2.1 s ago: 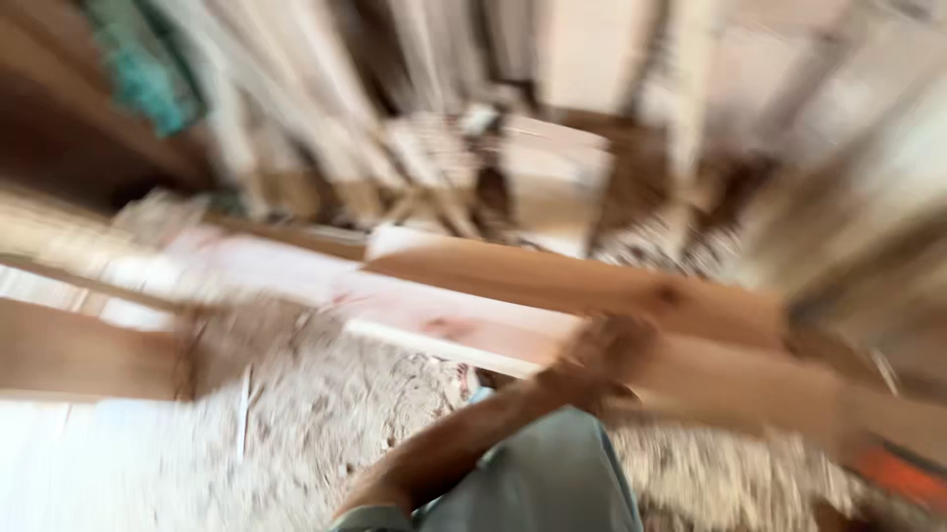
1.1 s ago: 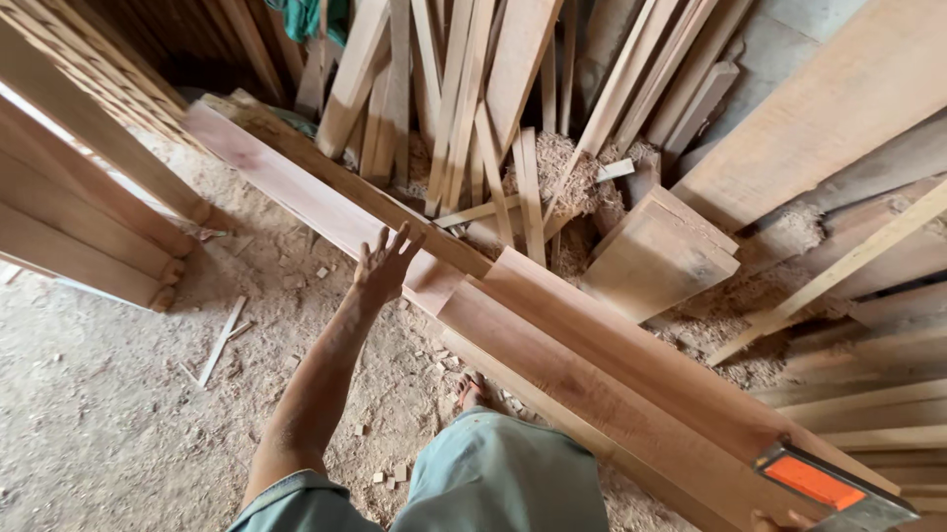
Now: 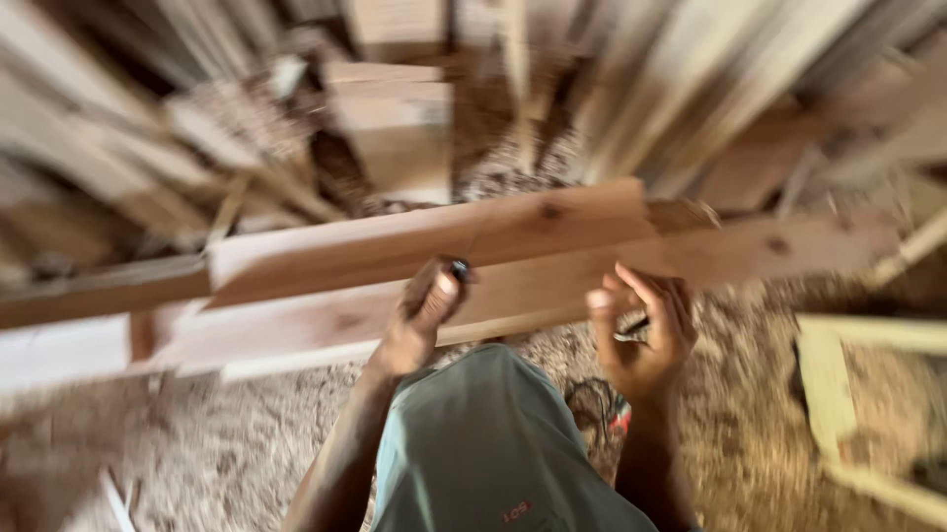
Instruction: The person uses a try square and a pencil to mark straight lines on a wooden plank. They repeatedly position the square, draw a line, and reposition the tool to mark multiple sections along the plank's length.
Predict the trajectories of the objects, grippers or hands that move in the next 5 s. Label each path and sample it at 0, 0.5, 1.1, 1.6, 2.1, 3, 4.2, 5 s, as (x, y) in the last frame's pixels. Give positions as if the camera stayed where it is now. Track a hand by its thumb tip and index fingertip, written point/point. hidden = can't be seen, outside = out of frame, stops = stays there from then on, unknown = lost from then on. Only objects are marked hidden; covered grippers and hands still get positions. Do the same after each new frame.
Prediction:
try square with orange handle: (459, 275) (563, 298) (591, 275) (592, 273) (599, 271) (591, 271) (602, 268) (609, 270)
black pencil: (636, 325) (625, 338) (617, 348) (621, 347) (645, 286) (620, 336) (630, 334) (662, 331)
left hand: (452, 277)/(471, 282) (582, 381)/(575, 340) (576, 361)/(599, 315) (573, 359)/(594, 315) (577, 353)/(594, 313) (576, 358)/(592, 319) (585, 354)/(605, 311) (581, 360)/(610, 313)
right hand: (597, 295)/(620, 270) (588, 358)/(579, 357) (599, 333)/(583, 334) (602, 332)/(586, 332) (649, 284)/(632, 276) (599, 329)/(587, 332) (613, 324)/(590, 328) (659, 332)/(659, 332)

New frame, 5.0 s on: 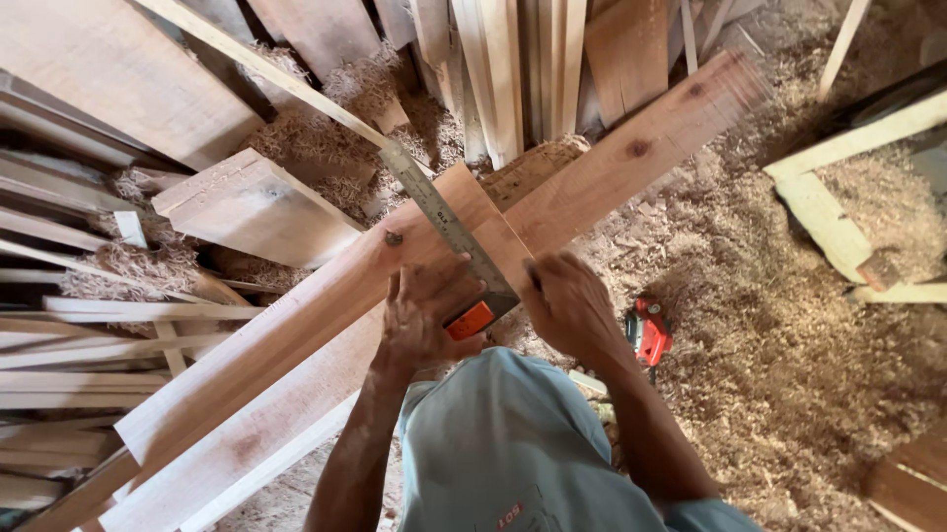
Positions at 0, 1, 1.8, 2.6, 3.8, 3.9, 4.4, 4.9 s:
try square with orange handle: (462, 245) (285, 410) (246, 449) (225, 473) (228, 471) (232, 468) (232, 469) (227, 473)
black pencil: (536, 281) (459, 296) (350, 378) (265, 423) (209, 451) (174, 448) (163, 441) (205, 446)
left hand: (477, 343)/(481, 287) (296, 463)/(297, 455) (279, 476)/(287, 460) (257, 489)/(269, 475) stops
right hand: (530, 284)/(535, 282) (445, 295)/(441, 287) (329, 384)/(329, 381) (250, 428)/(259, 430) (212, 470)/(230, 462) (184, 474)/(206, 465) (171, 463)/(188, 451) (205, 462)/(218, 458)

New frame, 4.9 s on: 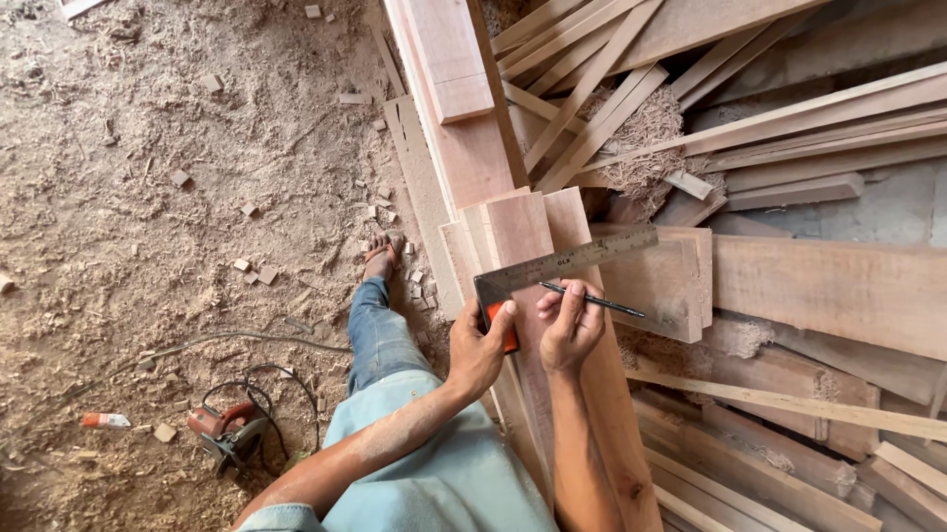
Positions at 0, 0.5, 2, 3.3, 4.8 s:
try square with orange handle: (536, 270) (532, 264) (534, 263) (535, 241) (514, 231)
black pencil: (593, 300) (589, 300) (592, 290) (577, 289) (583, 185)
left hand: (510, 306)/(505, 303) (506, 300)/(504, 297) (508, 296)/(503, 294) (508, 278)/(506, 278) (503, 263)/(492, 268)
right hand: (576, 288)/(564, 285) (572, 289)/(560, 285) (579, 280)/(562, 277) (569, 274)/(552, 274) (554, 185)/(544, 209)

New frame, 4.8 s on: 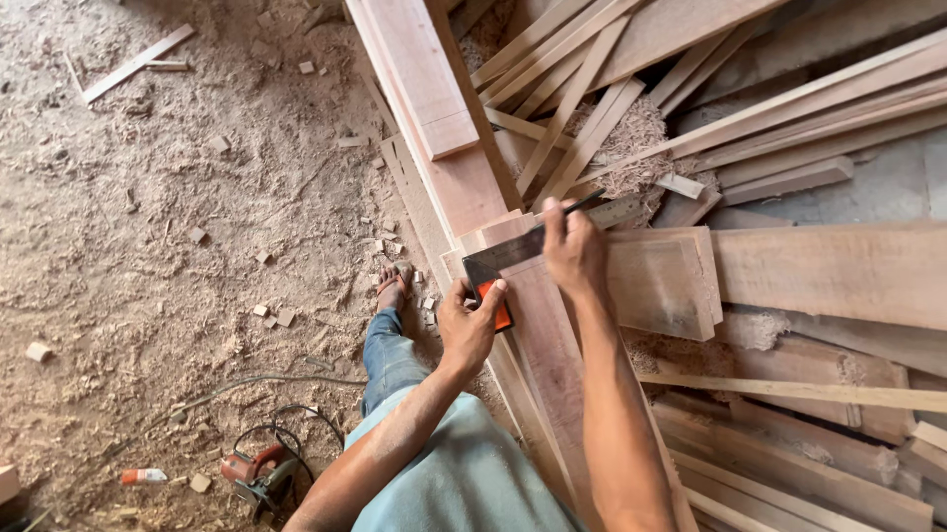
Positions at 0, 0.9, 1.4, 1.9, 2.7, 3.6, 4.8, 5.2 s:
try square with orange handle: (511, 253) (565, 332) (563, 319) (541, 299) (509, 259) (509, 263) (540, 271) (605, 387)
black pencil: (574, 205) (614, 431) (590, 449) (577, 453) (530, 348) (576, 314) (554, 315) (611, 439)
pale wooden plank with pencil marks: (559, 384) (580, 384) (560, 380) (547, 381) (528, 372) (549, 385) stops
left hand: (501, 284)/(492, 289) (545, 371)/(542, 359) (526, 364)/(525, 351) (508, 344)/(507, 334) (490, 305)/(488, 300) (488, 304)/(485, 302) (510, 312)/(513, 312) (575, 419)/(573, 403)
right hand: (546, 207)/(540, 230) (580, 463)/(634, 425) (571, 449)/(602, 453) (556, 454)/(585, 448) (523, 351)/(536, 335) (561, 308)/(552, 305) (557, 321)/(563, 327) (607, 431)/(609, 420)

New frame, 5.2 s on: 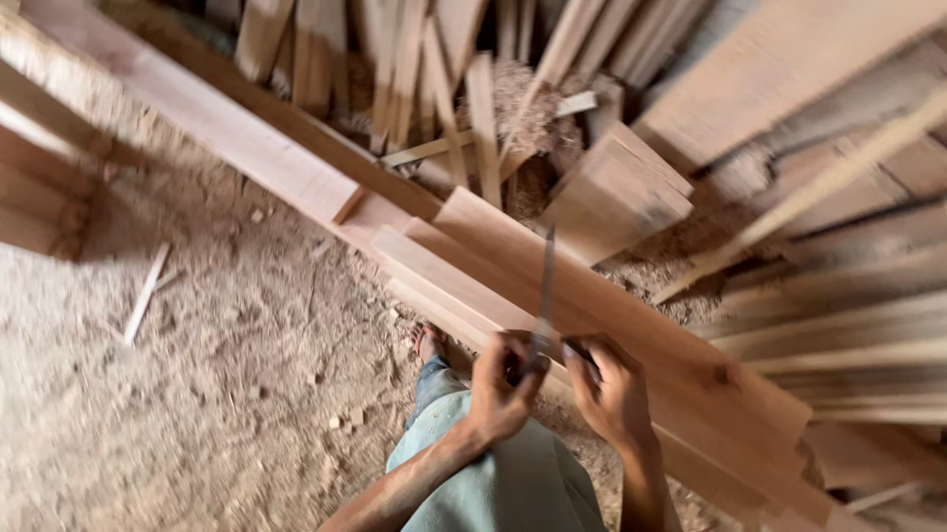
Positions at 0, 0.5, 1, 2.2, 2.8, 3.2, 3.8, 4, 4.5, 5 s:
try square with orange handle: (543, 322) (701, 399) (792, 447) (782, 430) (804, 436) (805, 436) (836, 522) outside outside (814, 519)
black pencil: (582, 355) (698, 474) (757, 501) (758, 482) (819, 525) outside outside outside outside outside
pale wooden plank with pencil marks: (570, 369) (570, 369) (570, 369) (570, 369) (570, 369) (570, 369) (574, 332) (568, 341) (575, 351) (545, 360)
left hand: (544, 365)/(529, 355) (696, 486)/(708, 466) (752, 514)/(808, 500) (722, 488)/(775, 467) (723, 487)/(773, 461) (721, 485)/(776, 464) (609, 377)/(615, 329) (614, 394)/(637, 357) (611, 420)/(650, 353) (752, 494)/(771, 486)
right hand: (572, 352)/(570, 342) (685, 464)/(668, 471) (746, 487)/(725, 475) (747, 468)/(719, 468) (815, 500)/(794, 499) (823, 523)/(796, 513) (818, 530)/(811, 531) outside outside outside/(806, 509)

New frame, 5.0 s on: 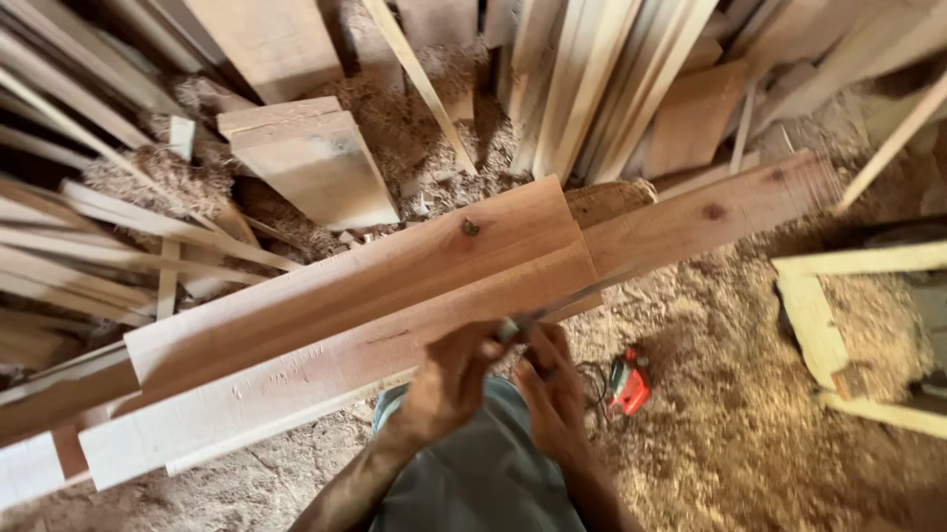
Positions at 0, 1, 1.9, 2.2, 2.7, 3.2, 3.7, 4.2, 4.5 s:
try square with orange handle: (540, 315) (512, 279) (528, 260) (530, 260) (533, 267) (538, 302) (345, 289) (252, 340) (229, 382)
black pencil: (536, 364) (578, 277) (610, 276) (601, 272) (585, 279) (635, 306) (581, 303) (350, 296) (299, 315)
left hand: (489, 343)/(499, 321) (501, 257)/(477, 232) (511, 251)/(497, 225) (513, 251)/(499, 224) (516, 250)/(500, 224) (506, 282)/(493, 239) (423, 296)/(417, 277) (335, 331)/(299, 299) (286, 354)/(273, 337)
right hand: (519, 361)/(521, 318) (564, 270)/(567, 263) (597, 263)/(590, 263) (601, 266)/(589, 264) (563, 272)/(566, 282) (629, 295)/(617, 289) (564, 292)/(553, 289) (331, 304)/(328, 289) (285, 320)/(288, 315)

